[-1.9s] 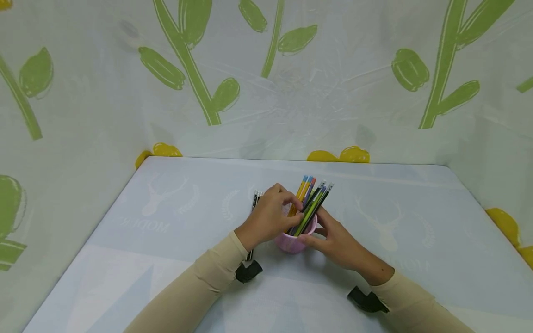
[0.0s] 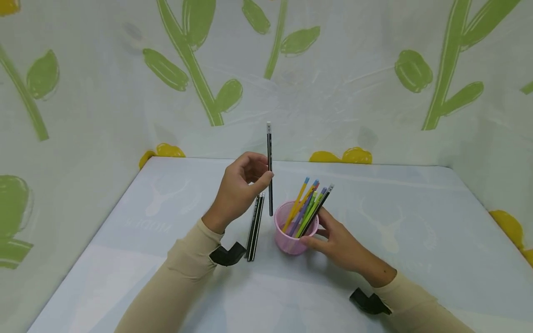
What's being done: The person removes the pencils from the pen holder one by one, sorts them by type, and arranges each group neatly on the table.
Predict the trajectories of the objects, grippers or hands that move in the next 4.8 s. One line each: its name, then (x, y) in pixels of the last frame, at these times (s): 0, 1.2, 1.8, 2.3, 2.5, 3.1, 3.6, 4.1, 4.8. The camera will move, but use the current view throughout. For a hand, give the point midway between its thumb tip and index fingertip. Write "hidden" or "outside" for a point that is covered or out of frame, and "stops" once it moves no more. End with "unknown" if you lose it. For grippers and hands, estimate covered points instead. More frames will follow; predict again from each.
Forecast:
black pencil with silver cap: (270, 169) (258, 192) (253, 206) (251, 215) (250, 218) (250, 220) (250, 221) (250, 220) (253, 217)
left hand: (269, 169) (259, 185) (254, 194) (253, 202) (253, 205) (253, 209) (252, 209) (252, 209) (266, 189)

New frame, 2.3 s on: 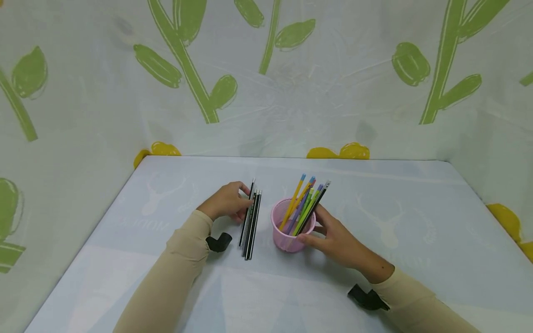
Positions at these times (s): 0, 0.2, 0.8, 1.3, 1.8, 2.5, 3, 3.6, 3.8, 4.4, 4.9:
left hand: (249, 200) (249, 203) (249, 207) (249, 208) (248, 207) (262, 187) (274, 191) (293, 203) (298, 207) (304, 214) (304, 217)

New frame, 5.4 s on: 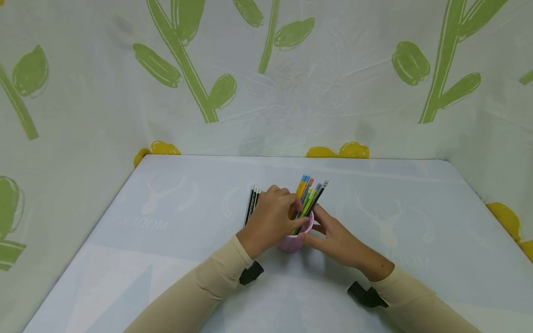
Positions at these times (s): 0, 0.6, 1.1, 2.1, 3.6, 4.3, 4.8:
black pencil with silver cap: (311, 209) (309, 208) (308, 207) (307, 206) (304, 204) (304, 204) (299, 199)
left hand: (302, 219) (302, 218) (301, 217) (299, 217) (299, 217) (299, 216) (296, 209)

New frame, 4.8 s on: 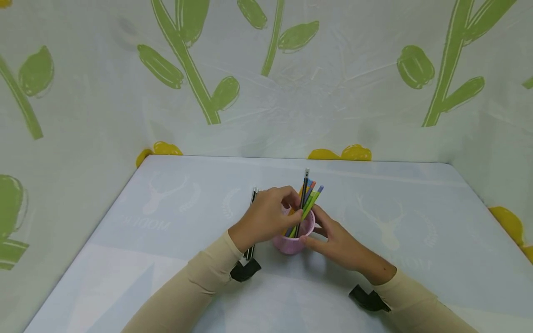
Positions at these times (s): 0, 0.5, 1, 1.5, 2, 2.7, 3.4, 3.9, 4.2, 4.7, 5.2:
black pencil with silver cap: (302, 203) (296, 194) (284, 185) (269, 173) (256, 177) (248, 201) (244, 218) stops
left hand: (299, 212) (296, 195) (284, 176) (265, 162) (256, 163) (250, 184) (248, 200) (250, 202) (250, 204) (249, 192) (268, 176)

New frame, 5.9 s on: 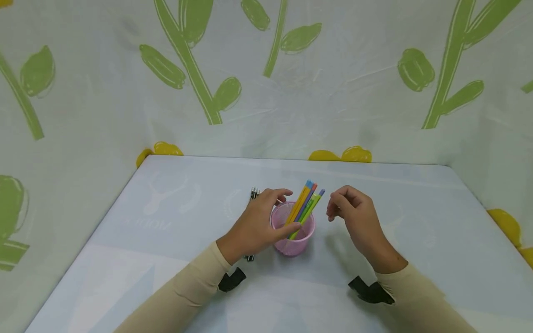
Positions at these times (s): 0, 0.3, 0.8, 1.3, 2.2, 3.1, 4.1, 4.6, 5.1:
lime green pencil with purple eraser: (307, 215) (307, 215) (307, 215) (307, 214) (306, 214) (314, 208) (337, 205) (349, 198) (341, 206)
left hand: (294, 210) (297, 213) (298, 219) stops
right hand: (330, 199) (326, 201) (312, 205) (308, 210) (307, 214) (319, 202) (342, 193) (351, 182) (339, 192)

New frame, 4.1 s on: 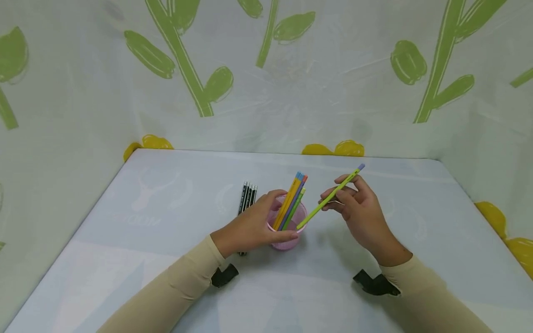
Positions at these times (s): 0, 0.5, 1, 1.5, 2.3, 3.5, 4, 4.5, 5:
lime green pencil with purple eraser: (331, 197) (342, 190) (335, 199) (329, 208) (329, 220) (328, 229) stops
right hand: (335, 186) (344, 175) (332, 186) (325, 198) (322, 216) (308, 196) (308, 188) (299, 197) (297, 202)

